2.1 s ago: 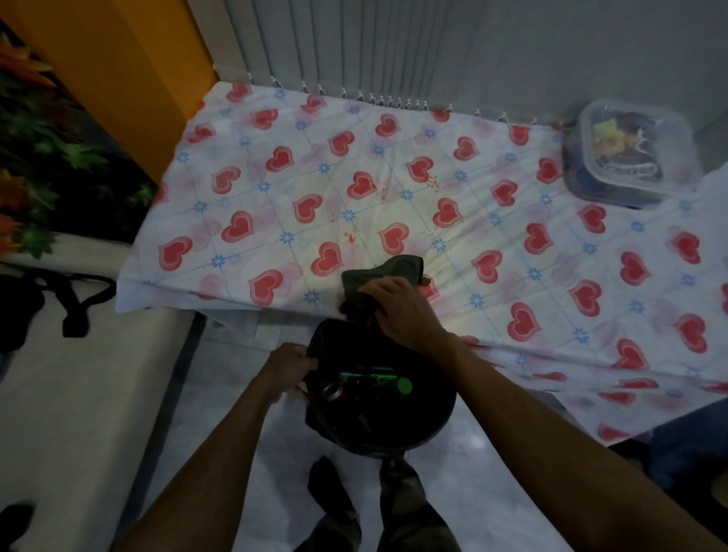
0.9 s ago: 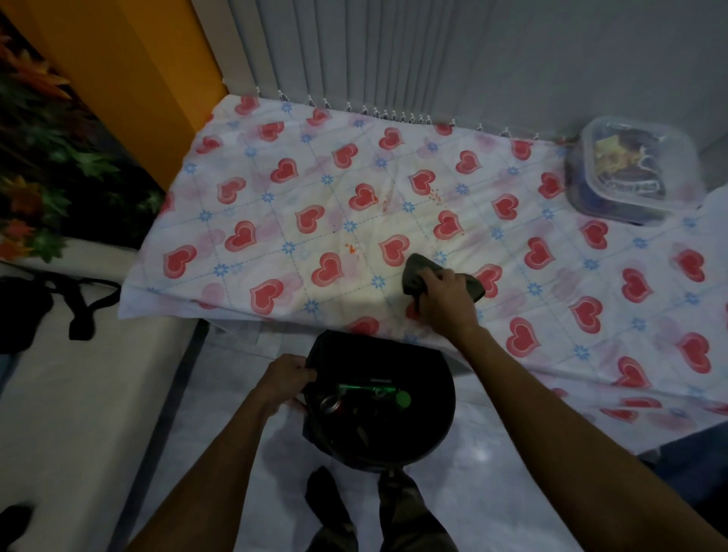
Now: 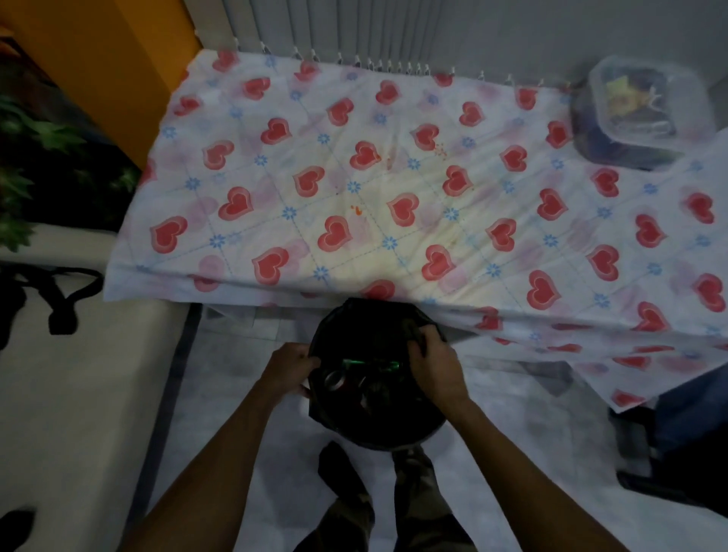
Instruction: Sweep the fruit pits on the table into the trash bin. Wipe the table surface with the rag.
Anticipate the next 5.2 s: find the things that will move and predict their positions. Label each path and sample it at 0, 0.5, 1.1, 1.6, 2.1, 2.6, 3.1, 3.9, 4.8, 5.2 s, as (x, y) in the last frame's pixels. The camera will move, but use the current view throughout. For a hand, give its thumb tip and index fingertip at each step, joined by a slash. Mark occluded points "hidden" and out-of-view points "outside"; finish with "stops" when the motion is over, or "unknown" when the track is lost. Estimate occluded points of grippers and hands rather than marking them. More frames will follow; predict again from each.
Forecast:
black round trash bin: (377, 373) (362, 388) (352, 380) stops
green and dark grey rag: (414, 336) (392, 369) (378, 371) (378, 378) (369, 385) (393, 349) (394, 230) (332, 238) (398, 176) (468, 186)
left hand: (318, 367)/(322, 371) (320, 385)/(321, 390) (326, 388)/(310, 393) (336, 390)/(319, 378) (377, 359)/(374, 358) (361, 309)/(357, 310) (292, 173)/(282, 168) (290, 214)/(273, 191) (318, 231)/(276, 196) (319, 228)/(277, 198)
right hand: (415, 345)/(416, 345) (405, 379)/(402, 380) (388, 381)/(385, 380) (382, 380)/(383, 382) (366, 366)/(372, 371) (370, 334)/(381, 331) (384, 189)/(400, 215) (295, 235)/(300, 210) (405, 151)/(416, 128) (485, 164)/(505, 152)

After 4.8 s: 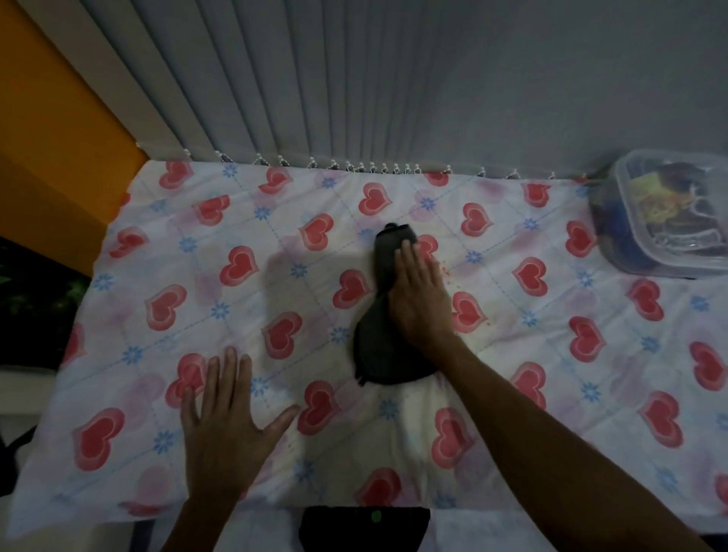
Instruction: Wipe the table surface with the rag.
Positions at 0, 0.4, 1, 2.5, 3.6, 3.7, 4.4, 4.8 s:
green and dark grey rag: (391, 313) (478, 317) (599, 434) (324, 374) (609, 423) (619, 448) (467, 395) (351, 361)
right hand: (398, 285)/(409, 251) (497, 294)/(518, 272) (637, 423)/(666, 406) (286, 387)/(286, 344) (602, 409)/(634, 385) (612, 431)/(645, 409) (456, 410)/(463, 361) (326, 346)/(326, 308)

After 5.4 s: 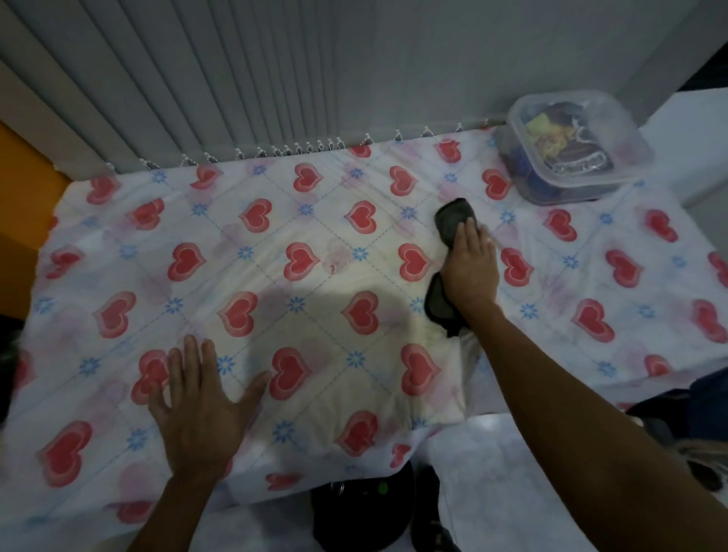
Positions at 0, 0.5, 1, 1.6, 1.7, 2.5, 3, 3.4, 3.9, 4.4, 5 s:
green and dark grey rag: (452, 267) (536, 343) (538, 373) (569, 365) (569, 363) (526, 214) hidden hidden outside (514, 205) (388, 105)
left hand: (263, 372)/(200, 344) (265, 377)/(205, 350) (264, 378)/(205, 349) (261, 378)/(202, 345) (261, 378)/(202, 346) (450, 199)/(410, 173) unknown
right hand: (462, 261)/(471, 229) (547, 333)/(567, 307) (539, 365)/(562, 339) (561, 353)/(582, 327) (561, 351)/(583, 326) (548, 215)/(550, 142) unknown

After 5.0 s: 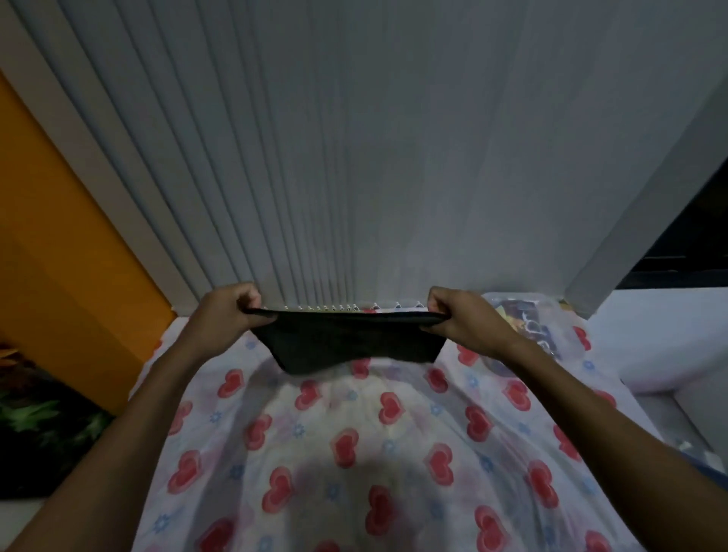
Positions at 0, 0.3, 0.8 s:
green and dark grey rag: (350, 339) (355, 370) (363, 431)
left hand: (265, 321)/(250, 320) (268, 417)/(272, 407) (294, 523)/(297, 503)
right hand: (428, 327)/(446, 321) (444, 407)/(442, 397) (449, 490)/(441, 468)

